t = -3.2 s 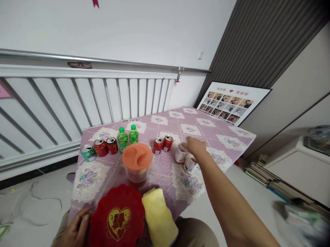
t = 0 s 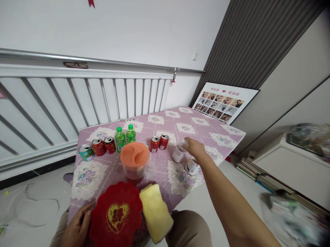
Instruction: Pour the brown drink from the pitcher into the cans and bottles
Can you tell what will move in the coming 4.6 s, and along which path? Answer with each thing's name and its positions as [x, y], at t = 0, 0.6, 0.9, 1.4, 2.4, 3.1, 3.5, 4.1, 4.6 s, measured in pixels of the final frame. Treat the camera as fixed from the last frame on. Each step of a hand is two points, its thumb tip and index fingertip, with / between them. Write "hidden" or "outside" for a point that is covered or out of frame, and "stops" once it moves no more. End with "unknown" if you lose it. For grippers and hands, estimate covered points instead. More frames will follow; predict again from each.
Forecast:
dark red and black can: [110, 145] [110, 145] [110, 145] [110, 145] [110, 145] [110, 145] [110, 144] [105, 162] [111, 199]
left hand: [90, 210]/[93, 205] [90, 209]/[93, 205] [90, 209]/[94, 205] [91, 208]/[95, 203] [86, 194]/[90, 189] [111, 143]/[110, 132] [109, 146]/[110, 138] [101, 166]/[104, 154] [109, 208]/[111, 188]
right hand: [184, 145]/[185, 139] [188, 149]/[188, 142] [187, 148]/[189, 140] [164, 166]/[163, 162] [162, 175]/[162, 175] stops

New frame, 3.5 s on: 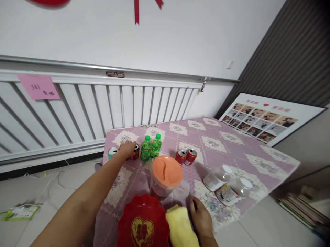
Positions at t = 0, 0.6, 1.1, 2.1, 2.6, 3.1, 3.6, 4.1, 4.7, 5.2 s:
dark red and black can: [135, 152] [133, 172] [138, 216] [141, 215] [141, 215] [142, 215] [140, 214] [137, 217] stops
clear pitcher with orange lid: [166, 177] [166, 177] [166, 177] [163, 177] [176, 169] [190, 208] [180, 227] [179, 226] [177, 225] [175, 227]
left hand: [134, 153]/[136, 146] [129, 176]/[132, 163] [137, 227]/[138, 203] [143, 227]/[142, 202] [142, 228]/[142, 201] [142, 227]/[142, 201] [139, 228]/[142, 202] [136, 233]/[138, 202] [135, 234]/[137, 203] [137, 237]/[138, 205]
right hand: [190, 199]/[188, 198] [190, 200]/[187, 198] [189, 200]/[186, 199] [180, 185]/[178, 190] [199, 174]/[198, 184] [214, 203]/[215, 208] [198, 222]/[200, 218] [197, 222]/[199, 219] [190, 217]/[194, 217] [184, 216]/[194, 223]

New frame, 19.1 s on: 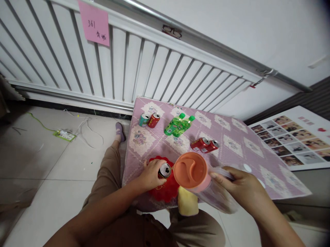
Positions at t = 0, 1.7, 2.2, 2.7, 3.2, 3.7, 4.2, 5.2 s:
clear pitcher with orange lid: [203, 180] [200, 182] [206, 178] [214, 161] [197, 151] stops
yellow sponge: [188, 202] [188, 202] [188, 202] [188, 202] [188, 202] [188, 202] [187, 192] [178, 170]
right hand: [209, 172]/[216, 180] [212, 174]/[217, 182] [230, 179]/[229, 186] [241, 170]/[233, 177] [212, 159]/[205, 167] [208, 171]/[207, 167] [183, 192]/[185, 183] [178, 179]/[173, 164]

